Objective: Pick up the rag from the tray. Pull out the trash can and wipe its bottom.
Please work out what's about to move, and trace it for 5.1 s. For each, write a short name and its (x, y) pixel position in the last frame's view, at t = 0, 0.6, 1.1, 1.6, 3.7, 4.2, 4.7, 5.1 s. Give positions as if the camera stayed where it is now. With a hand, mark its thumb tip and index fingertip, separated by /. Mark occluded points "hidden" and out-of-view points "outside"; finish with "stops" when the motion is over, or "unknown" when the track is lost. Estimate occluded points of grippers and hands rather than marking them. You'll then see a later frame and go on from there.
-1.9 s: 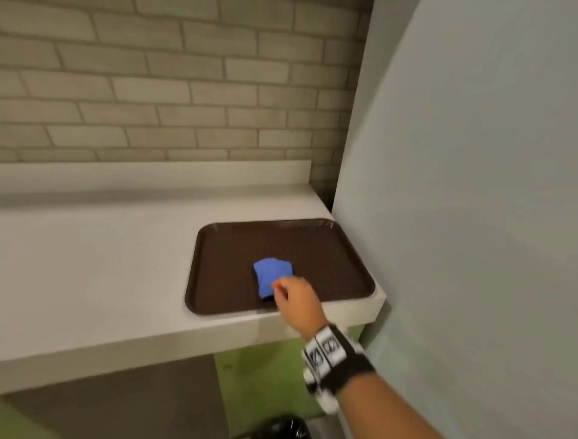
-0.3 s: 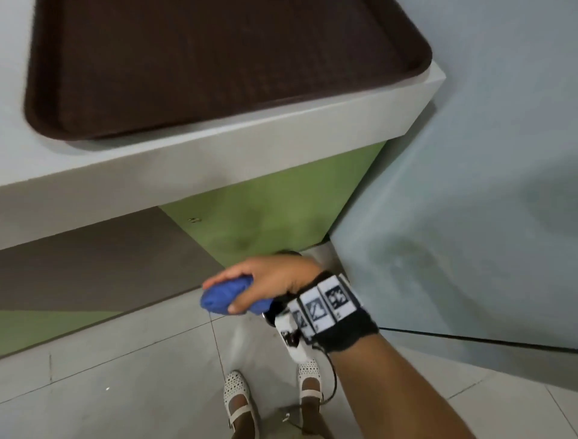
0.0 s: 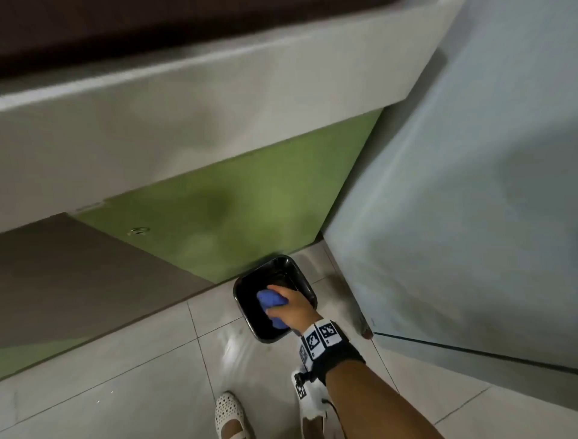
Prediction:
blue rag: hidden hidden (334, 320) (327, 327) (305, 307) (293, 311) (287, 309) (315, 296)
black plastic trash can: (274, 295) (274, 295) (311, 307) (298, 307) (280, 317) (275, 319) (274, 316) (270, 317)

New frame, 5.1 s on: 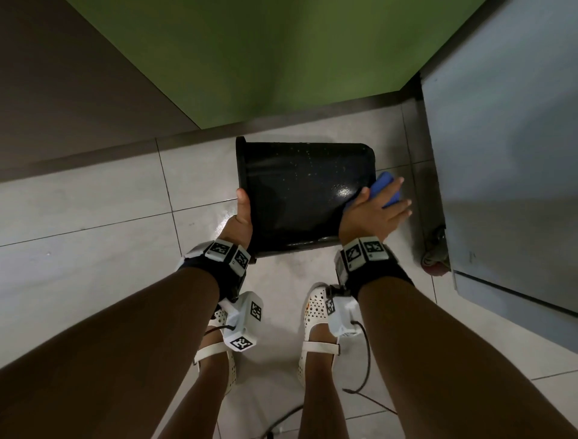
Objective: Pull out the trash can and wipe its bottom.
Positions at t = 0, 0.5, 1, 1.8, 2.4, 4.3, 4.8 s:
blue rag: (383, 188) (273, 182) (351, 169) (345, 178) (329, 180) (352, 177) (347, 190)
black plastic trash can: (304, 196) (307, 192) (304, 195) (300, 199) (304, 195) (298, 202) (303, 207)
left hand: (240, 181)/(266, 223) (241, 178)/(271, 216) (239, 182)/(265, 221) (241, 187)/(263, 224) (242, 187)/(255, 194) (238, 141)/(250, 169) unknown
right hand: (367, 187)/(401, 179) (257, 199)/(262, 171) (337, 189)/(349, 150) (332, 183)/(338, 159) (317, 186)/(322, 167) (336, 176)/(355, 158) unknown

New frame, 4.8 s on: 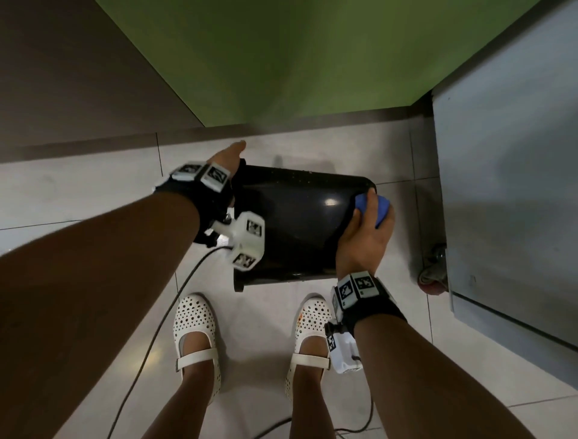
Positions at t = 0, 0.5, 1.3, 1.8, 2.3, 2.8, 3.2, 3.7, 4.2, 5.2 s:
blue rag: (354, 202) (347, 217) (368, 203) (274, 232) (361, 199) (284, 215) (314, 161) (339, 206) (328, 178) (350, 175)
black plastic trash can: (307, 217) (311, 223) (301, 193) (301, 198) (297, 196) stops

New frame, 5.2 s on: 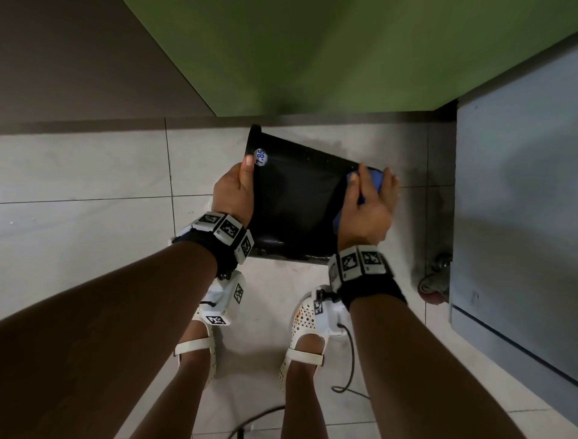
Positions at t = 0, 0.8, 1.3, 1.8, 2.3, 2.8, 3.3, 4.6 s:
blue rag: (365, 184) (376, 197) (360, 189) (343, 179) (381, 213) (344, 217) (287, 152) (309, 161)
black plastic trash can: (312, 198) (304, 207) (311, 217) (329, 186) (319, 192) stops
left hand: (247, 153)/(260, 171) (245, 113)/(254, 151) (261, 148)/(259, 157) (273, 140)/(278, 167) (248, 186)/(265, 204) (253, 158)/(266, 166) (250, 161)/(264, 166) (251, 161)/(262, 178)
right hand: (353, 176)/(362, 163) (366, 193)/(381, 177) unknown

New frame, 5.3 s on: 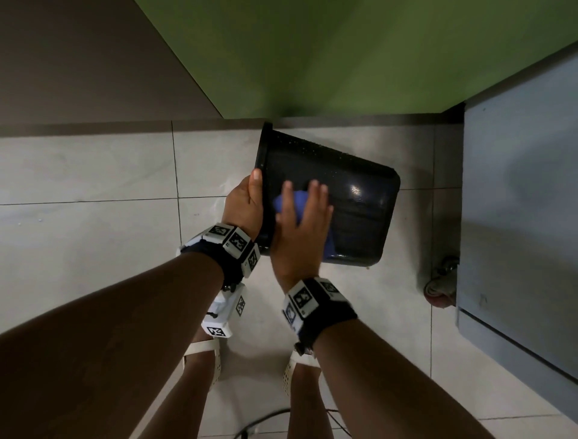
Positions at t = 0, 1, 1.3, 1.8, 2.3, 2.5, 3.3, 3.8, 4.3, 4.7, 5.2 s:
blue rag: (299, 206) (365, 196) (361, 217) (289, 175) (282, 206) (283, 208) (391, 220) (307, 153) (283, 186) (289, 174) (404, 186)
black plastic trash can: (326, 197) (313, 219) (322, 214) (334, 186) (319, 182) (320, 183) (320, 182) (319, 181) (319, 184) (321, 185) (321, 189)
left hand: (254, 165)/(270, 183) (258, 134)/(262, 157) (273, 142)/(280, 161) (265, 140)/(293, 170) (250, 153)/(285, 187) (252, 162)/(273, 198) (249, 162)/(267, 185) (252, 162)/(268, 187) (250, 165)/(269, 195) (249, 169)/(265, 192) (249, 174)/(268, 202)
right hand: (272, 214)/(294, 183) (356, 196)/(377, 178) (354, 216)/(381, 199) (278, 180)/(293, 149) (270, 205)/(277, 182) (273, 211)/(280, 187) (396, 216)/(418, 221) (293, 159)/(307, 129) (263, 195)/(273, 165) (278, 184)/(284, 153) (403, 185)/(425, 184)

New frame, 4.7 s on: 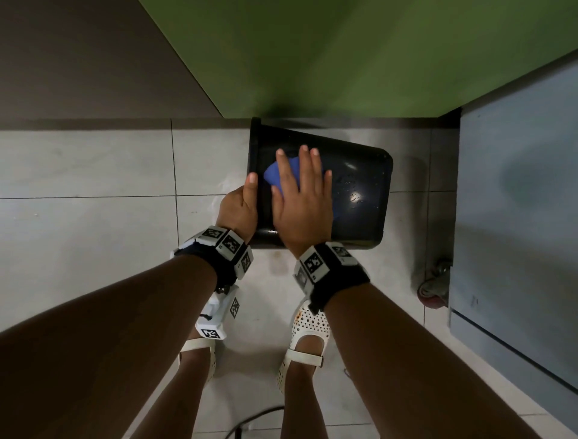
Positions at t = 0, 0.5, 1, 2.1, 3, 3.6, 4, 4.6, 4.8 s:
blue rag: (287, 175) (400, 188) (298, 193) (354, 189) (368, 227) (293, 202) (356, 198) (332, 204) (284, 198)
black plastic trash can: (319, 186) (319, 190) (319, 194) (319, 194) (314, 223) (326, 195) (323, 190) (312, 199) (312, 201)
left hand: (248, 169)/(263, 192) (248, 174)/(267, 202) (250, 176)/(264, 202) (248, 177)/(261, 206) (260, 168)/(270, 180) (264, 156)/(273, 176) (268, 165)/(271, 186) (246, 185)/(260, 219) (245, 190)/(259, 221)
right hand: (276, 184)/(283, 154) (399, 188)/(420, 187) (282, 202)/(290, 172) (340, 194)/(363, 170) (353, 230)/(376, 211) (279, 207)/(289, 180) (344, 199)/(357, 176) (312, 206)/(332, 181) (266, 208)/(272, 178)

